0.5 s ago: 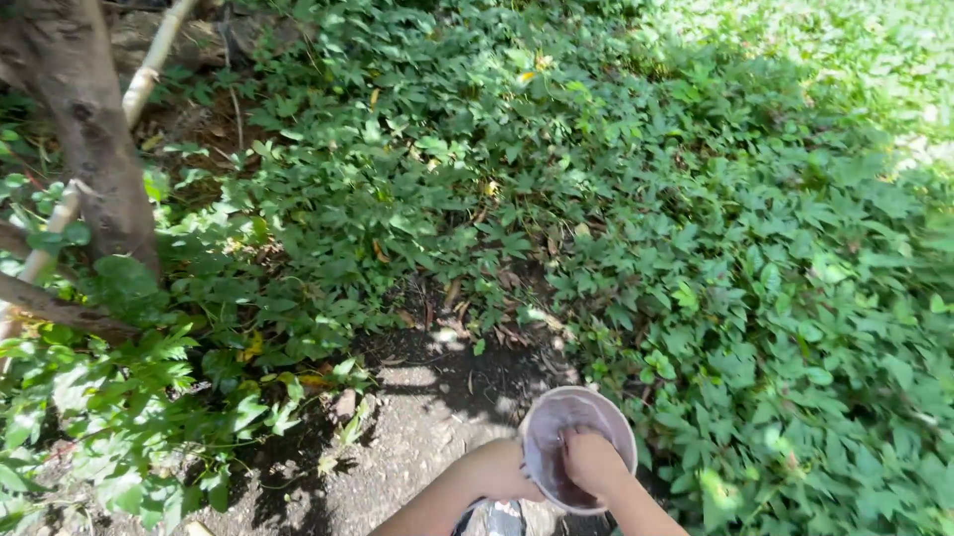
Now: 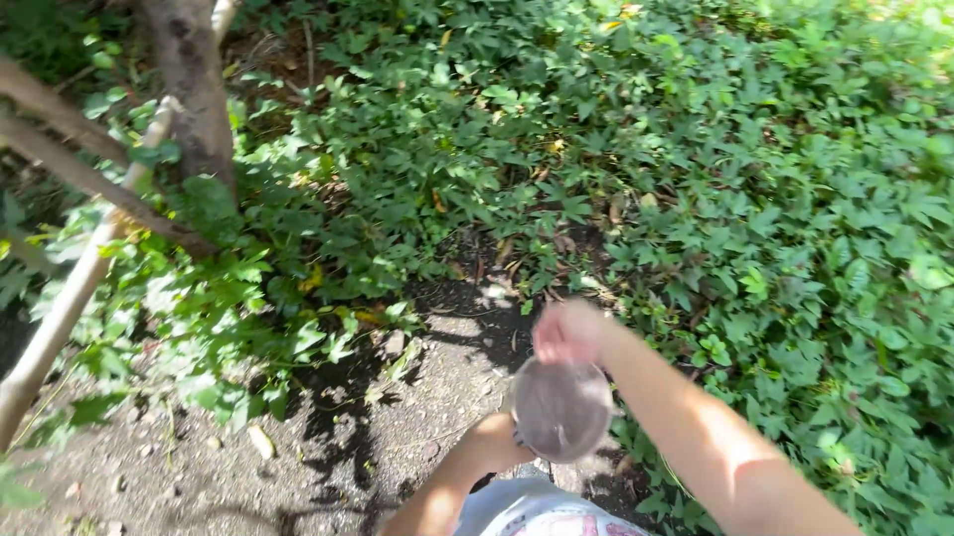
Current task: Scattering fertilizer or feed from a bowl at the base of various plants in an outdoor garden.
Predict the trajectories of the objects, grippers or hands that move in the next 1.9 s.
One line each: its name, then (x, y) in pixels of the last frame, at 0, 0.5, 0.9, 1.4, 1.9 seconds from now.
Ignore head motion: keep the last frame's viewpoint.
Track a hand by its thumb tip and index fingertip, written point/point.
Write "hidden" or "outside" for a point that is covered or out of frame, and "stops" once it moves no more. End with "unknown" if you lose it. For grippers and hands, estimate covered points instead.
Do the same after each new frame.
translucent plastic bowl with handle: (562, 408) (474, 377) (578, 401) (542, 383) (459, 357)
left hand: (538, 465)/(527, 438) (471, 443)/(456, 430) (554, 452)/(540, 437) (533, 438)/(525, 426) (462, 412)/(453, 412)
right hand: (541, 318)/(539, 325) (480, 254)/(475, 258) (569, 387)/(570, 388) (522, 293)/(512, 295) (481, 223)/(472, 226)

